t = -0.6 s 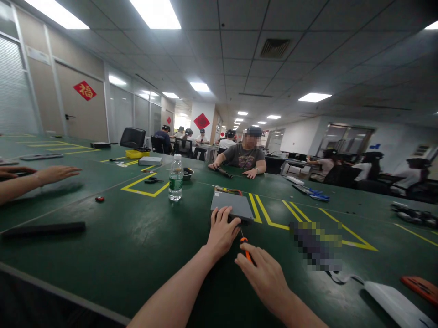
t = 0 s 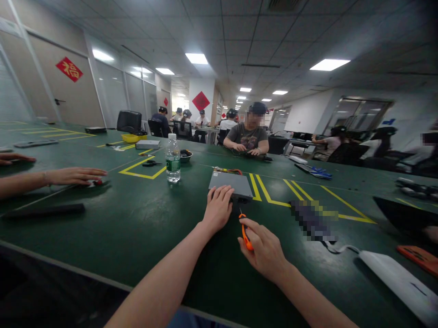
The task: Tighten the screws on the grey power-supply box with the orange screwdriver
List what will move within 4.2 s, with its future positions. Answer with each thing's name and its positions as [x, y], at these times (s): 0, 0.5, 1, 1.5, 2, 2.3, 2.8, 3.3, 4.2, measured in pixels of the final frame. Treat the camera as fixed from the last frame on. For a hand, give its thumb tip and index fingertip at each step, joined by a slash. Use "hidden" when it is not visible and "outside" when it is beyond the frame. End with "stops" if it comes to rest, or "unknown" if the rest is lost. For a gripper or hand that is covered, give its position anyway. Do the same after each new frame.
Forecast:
orange and black screwdriver: [244, 228] [239, 226] [241, 227] [250, 227] [245, 230] [249, 220] [249, 224] [246, 223] [245, 225]

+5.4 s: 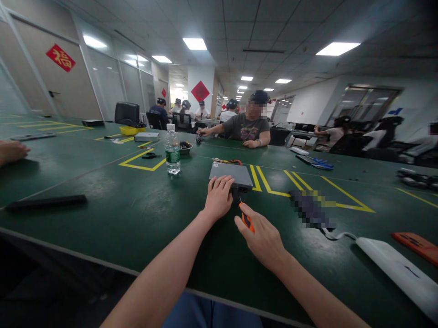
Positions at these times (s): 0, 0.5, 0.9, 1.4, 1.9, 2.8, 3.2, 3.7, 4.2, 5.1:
orange and black screwdriver: [245, 216] [243, 216] [244, 215] [244, 209] [246, 207] [245, 216] [246, 218] [243, 220] [252, 220] [256, 225]
left hand: [230, 194]/[236, 181] [230, 194]/[236, 181] [228, 197]/[235, 181] [226, 204]/[233, 186] [226, 201]/[231, 182] [226, 196]/[233, 180] [223, 195]/[232, 180] [231, 188]/[228, 182] [231, 189]/[228, 182] unknown
right hand: [246, 224]/[236, 219] [241, 224]/[233, 221] [241, 223]/[234, 220] [243, 223]/[239, 217] [248, 221]/[246, 213] [241, 219]/[247, 221] [244, 221]/[245, 215] [240, 222]/[239, 214] [249, 222]/[249, 216] [254, 228]/[254, 222]

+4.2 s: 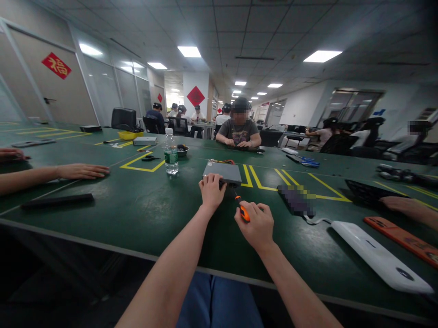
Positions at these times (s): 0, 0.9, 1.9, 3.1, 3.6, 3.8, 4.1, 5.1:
orange and black screwdriver: [242, 207] [244, 210] [240, 213] [234, 208] [234, 210] [233, 210] [238, 207] [236, 210]
right hand: [239, 209]/[239, 204] [243, 213]/[242, 209] [237, 213]/[238, 213] [231, 216]/[230, 210] [230, 221]/[227, 210] [229, 220]/[227, 213] [233, 216]/[232, 210] [231, 214]/[234, 208]

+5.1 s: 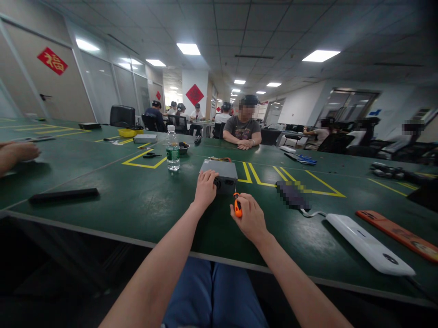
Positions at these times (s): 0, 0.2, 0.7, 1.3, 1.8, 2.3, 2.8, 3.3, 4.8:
orange and black screwdriver: [237, 202] [235, 203] [238, 196] [238, 196] [242, 200] [243, 196] [233, 195] [233, 196] [225, 200]
right hand: [232, 206]/[235, 200] [235, 206]/[232, 201] [235, 205]/[235, 197] [234, 206]/[232, 198] [237, 206]/[233, 200] [244, 201]/[242, 198] [234, 204]/[230, 201] [234, 203]/[229, 201] [220, 213]/[218, 209]

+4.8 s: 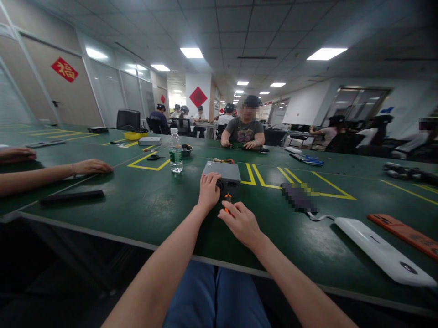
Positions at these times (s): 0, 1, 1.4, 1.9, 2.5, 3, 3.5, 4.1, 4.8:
right hand: [223, 216]/[220, 212] [220, 219]/[218, 208] [219, 223]/[215, 213] [226, 216]/[225, 210] [228, 210]/[227, 205] [230, 208]/[229, 205] [226, 213]/[226, 206] [231, 211]/[227, 206] [233, 209]/[230, 203]

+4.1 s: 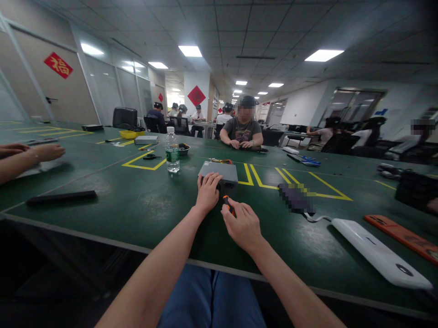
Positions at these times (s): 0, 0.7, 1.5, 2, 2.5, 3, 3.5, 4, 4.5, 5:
orange and black screwdriver: [228, 204] [232, 201] [229, 203] [229, 203] [231, 201] [227, 206] [231, 207] [232, 206] [243, 206] [246, 205]
right hand: [227, 213]/[223, 207] [230, 211]/[227, 205] [225, 212]/[222, 208] [227, 214]/[221, 206] [230, 209]/[228, 205] [226, 213]/[228, 209] [227, 208]/[233, 211] [229, 208]/[231, 204] [240, 207]/[243, 205] [244, 206]/[246, 203]

